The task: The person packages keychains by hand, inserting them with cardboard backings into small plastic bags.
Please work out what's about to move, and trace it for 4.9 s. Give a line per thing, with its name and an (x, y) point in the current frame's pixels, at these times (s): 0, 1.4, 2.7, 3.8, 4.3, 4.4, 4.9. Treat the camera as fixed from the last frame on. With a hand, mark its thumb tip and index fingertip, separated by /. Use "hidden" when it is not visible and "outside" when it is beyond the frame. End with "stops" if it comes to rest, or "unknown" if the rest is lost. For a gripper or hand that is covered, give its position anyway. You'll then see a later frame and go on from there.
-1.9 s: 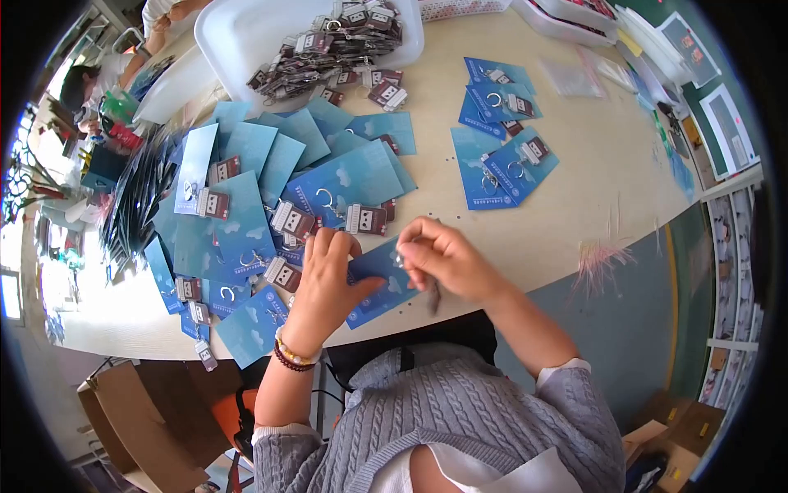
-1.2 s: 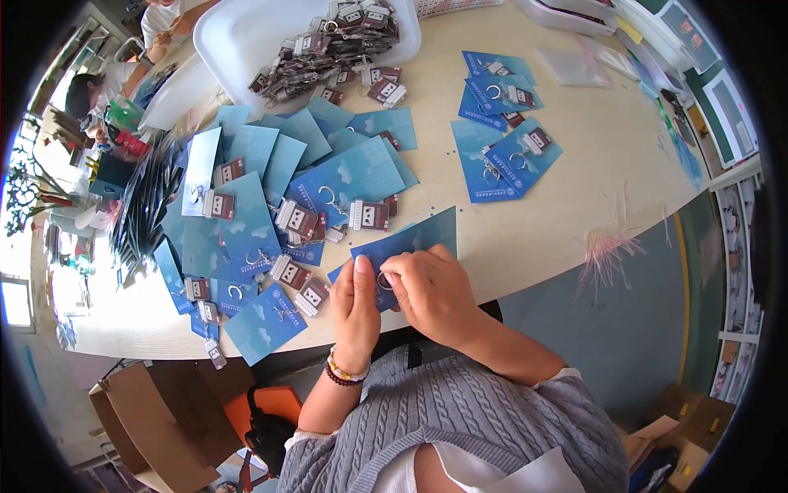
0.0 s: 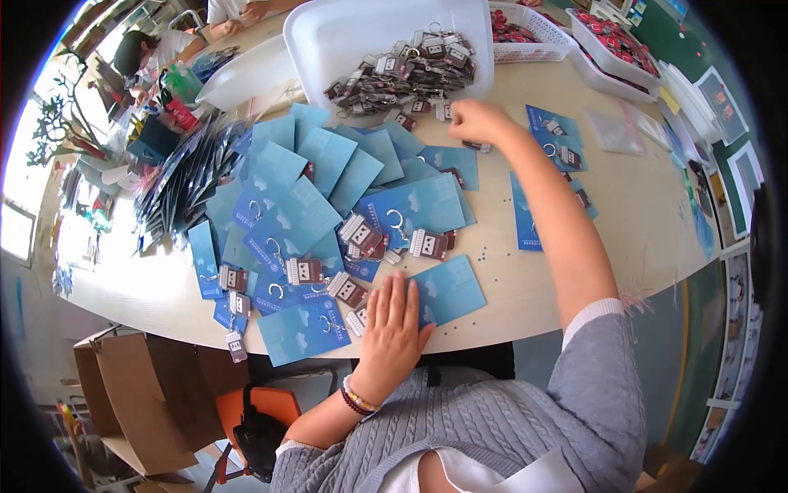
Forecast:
blue backing card: (437, 295) (459, 285) (271, 208) stops
brown and white keychain: (473, 138) (452, 288) hidden hidden hidden hidden hidden
brown and white keychain: hidden (503, 156) (479, 153) (487, 130) (459, 96) (452, 88) hidden
left hand: (431, 327)/(413, 282) (440, 268)/(450, 282) (444, 254)/(440, 211) (309, 84)/(275, 56) (311, 73)/(309, 61) (309, 72)/(306, 60) (298, 73)/(291, 58)
right hand: (460, 132)/(467, 129) (459, 279)/(459, 276) (487, 128)/(497, 132) (493, 147)/(484, 119) (479, 123)/(474, 114) (459, 104)/(455, 88) (444, 140)/(434, 106)

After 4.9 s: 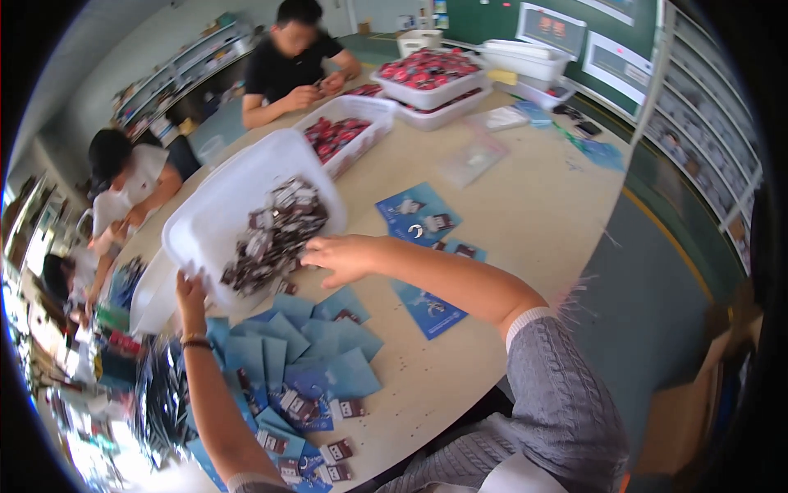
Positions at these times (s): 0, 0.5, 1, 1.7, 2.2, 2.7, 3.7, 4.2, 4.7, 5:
white plastic tub of keychains: (255, 222) (279, 254) stops
stack of clear plastic bags: (473, 160) (462, 159) (466, 165) (473, 152) (434, 333) (418, 407) (402, 414) stops
blue card with keychain: (451, 264) (451, 264) (451, 264) (451, 264) (451, 264) (452, 264) (486, 332) (473, 338) (429, 409) (430, 406)
left hand: (197, 278)/(186, 265) (337, 374)/(330, 324) (451, 181)/(446, 168) (466, 155)/(457, 146) (397, 363)/(369, 332) (430, 425)/(405, 402) (436, 415)/(431, 412) (452, 419)/(425, 390) (413, 423)/(417, 423) (431, 424)/(426, 416)
right hand: (328, 287)/(305, 262) (499, 158)/(499, 152) (485, 156)/(494, 147) (497, 146)/(496, 143) (483, 310)/(478, 305) (445, 267)/(463, 216) (518, 311)/(506, 313) (516, 322)/(494, 319) (471, 411)/(467, 367) (464, 418)/(465, 405)

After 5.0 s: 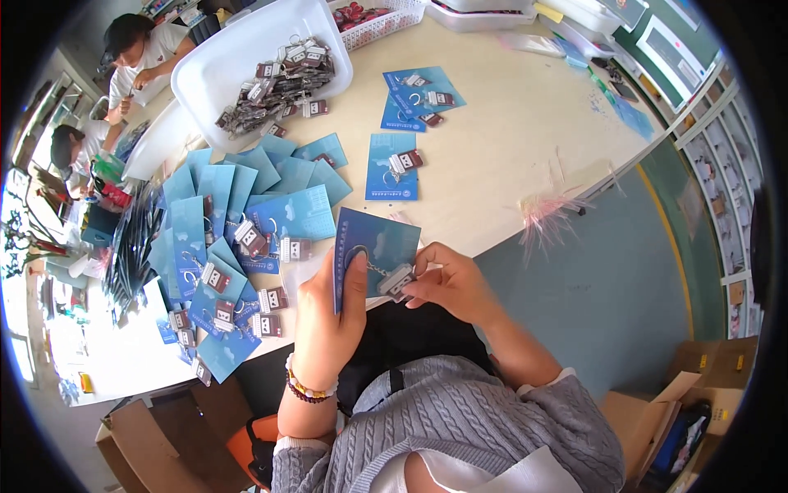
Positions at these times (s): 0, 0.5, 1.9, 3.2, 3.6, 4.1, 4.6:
blue card with keychain: (376, 259) (377, 250) (442, 285) (438, 183) (485, 144) stops
clear plastic bag: hidden hidden (354, 280) (447, 186) (488, 144) stops
left hand: (363, 261)/(362, 256) (359, 246)/(368, 253) (403, 289)/(388, 254) (499, 286)/(508, 220) (437, 309)/(417, 254) (425, 305)/(409, 259) (429, 298)/(412, 255)
right hand: (410, 288)/(416, 275) (437, 263)/(454, 255) (475, 290)/(470, 257) (485, 200)/(477, 195) (485, 95)/(481, 86) (455, 104)/(438, 91) (465, 107)/(450, 101)

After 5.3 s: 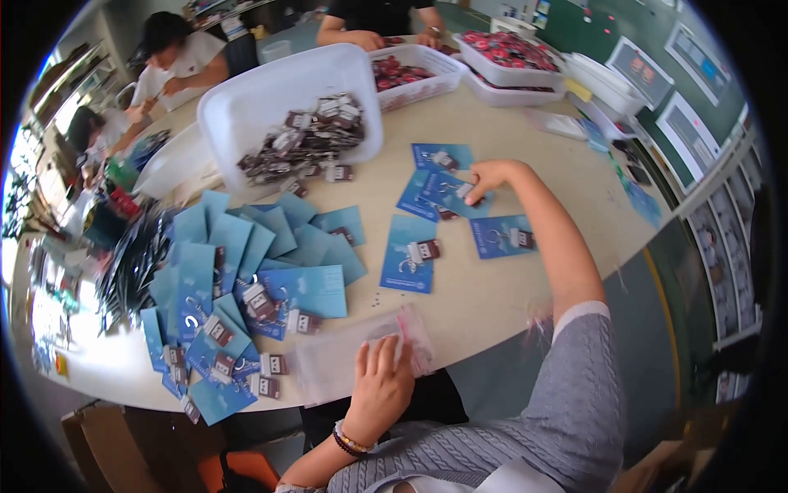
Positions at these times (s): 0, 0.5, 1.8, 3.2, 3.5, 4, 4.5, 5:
blue card with keychain: (456, 194) (468, 200) (447, 380) (399, 356) (494, 275) (504, 266) stops
blue card with keychain: (409, 254) (409, 254) (409, 254) (409, 254) (409, 254) (409, 254) (411, 251) (446, 273)
blue card with keychain: (421, 200) (421, 200) (421, 200) (421, 200) (421, 200) (421, 200) (463, 210) (478, 209)
clear plastic bag: hidden hidden (367, 351) (397, 353) (494, 271) (505, 260) stops
left hand: (413, 376)/(408, 346) (420, 367)/(407, 332) (417, 375)/(423, 341) (472, 386)/(493, 361) (429, 367)/(432, 335) (422, 368)/(419, 338) (421, 370)/(419, 339) (403, 354)/(399, 328)
right hand: (471, 205)/(478, 183) (479, 216)/(491, 206) (473, 365)/(454, 348) (449, 364)/(436, 351) (535, 251)/(521, 246) (440, 249)/(391, 215) (435, 238)/(423, 213) (493, 262)/(480, 244)

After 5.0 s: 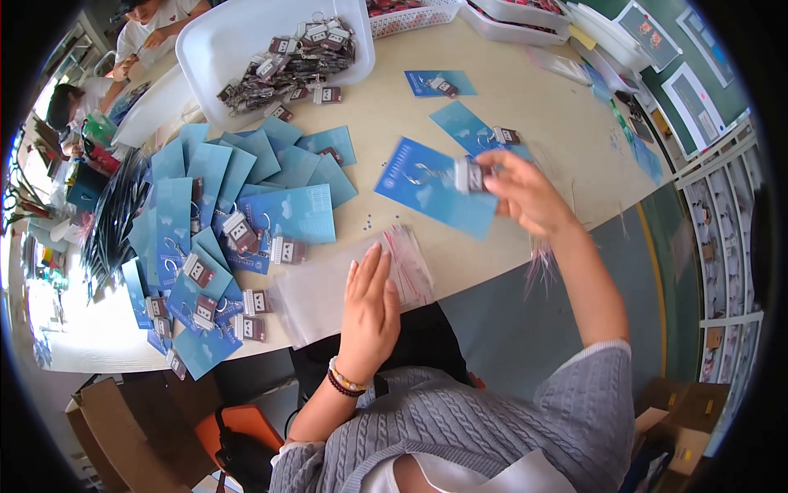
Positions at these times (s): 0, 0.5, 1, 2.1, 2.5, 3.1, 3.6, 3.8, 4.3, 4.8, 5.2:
blue card with keychain: (438, 187) (451, 276) (437, 300) (422, 284) (480, 207) (464, 236) (502, 190) (506, 181) stops
blue card with keychain: (468, 128) (468, 128) (468, 128) (468, 128) (468, 128) (468, 128) (468, 128) (468, 128) (446, 113) (371, 184) (355, 231)
clear plastic bag: hidden (353, 282) (353, 283) (423, 284) (483, 208) (467, 238) (506, 190) (510, 180) stops
left hand: (392, 285)/(386, 256) (389, 288)/(379, 253) (420, 315)/(429, 279) (467, 323)/(491, 289) (472, 315)/(495, 268) (406, 244)/(367, 191) (414, 270)/(368, 210) (408, 284)/(401, 239) (408, 316)/(413, 271) (349, 195)/(368, 179) (303, 239)/(327, 228)
right hand: (489, 181)/(473, 163) (497, 291)/(487, 263) (467, 285)/(445, 264) (459, 292)/(443, 286) (522, 205)/(515, 211) (506, 232)/(487, 237) (532, 174)/(529, 180) (556, 137)/(560, 133) (464, 138)/(466, 118) (392, 184)/(369, 189) (404, 235)/(394, 183)

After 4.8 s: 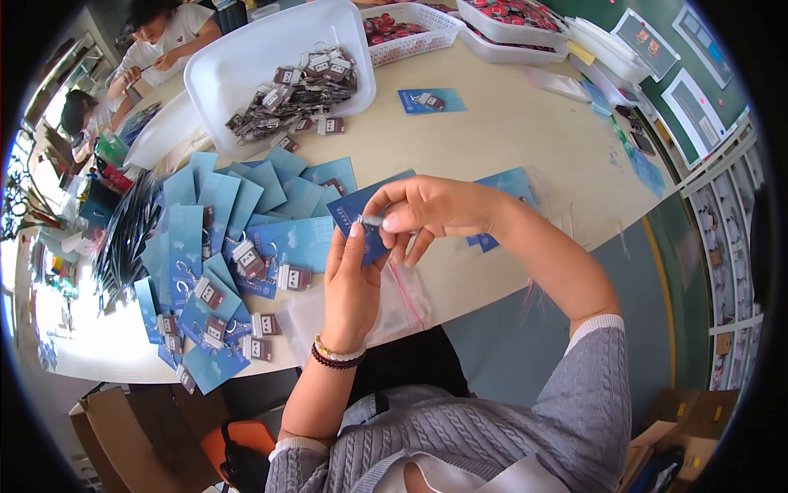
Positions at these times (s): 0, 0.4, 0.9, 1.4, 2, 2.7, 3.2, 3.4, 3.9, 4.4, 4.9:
blue card with keychain: (369, 218) (356, 261) (460, 264) (476, 305) (413, 327) (453, 199) stops
blue card with keychain: (432, 101) (432, 101) (432, 101) (432, 101) (432, 101) (432, 101) (437, 111) (439, 112) (342, 265) (341, 302) (480, 267)
clear plastic bag: hidden hidden hidden (356, 308) (373, 314) (452, 198) stops
left hand: (349, 228)/(368, 212) (307, 269)/(330, 258) (407, 337)/(392, 295) (390, 322)/(387, 299) (426, 355)/(432, 320) (416, 351)/(413, 306) (398, 350)/(391, 312) (395, 348)/(388, 311) (302, 263)/(328, 239) (303, 312)/(327, 285) (402, 335)/(397, 304)
right hand: (387, 220)/(369, 222) (402, 265)/(393, 215) (503, 263)/(494, 254) (511, 306)/(505, 300) (455, 328)/(443, 319) (545, 153)/(543, 140) (439, 118)/(448, 93) (449, 122)/(451, 112) (380, 259)/(363, 232) (402, 318)/(392, 277) (516, 291)/(510, 269)

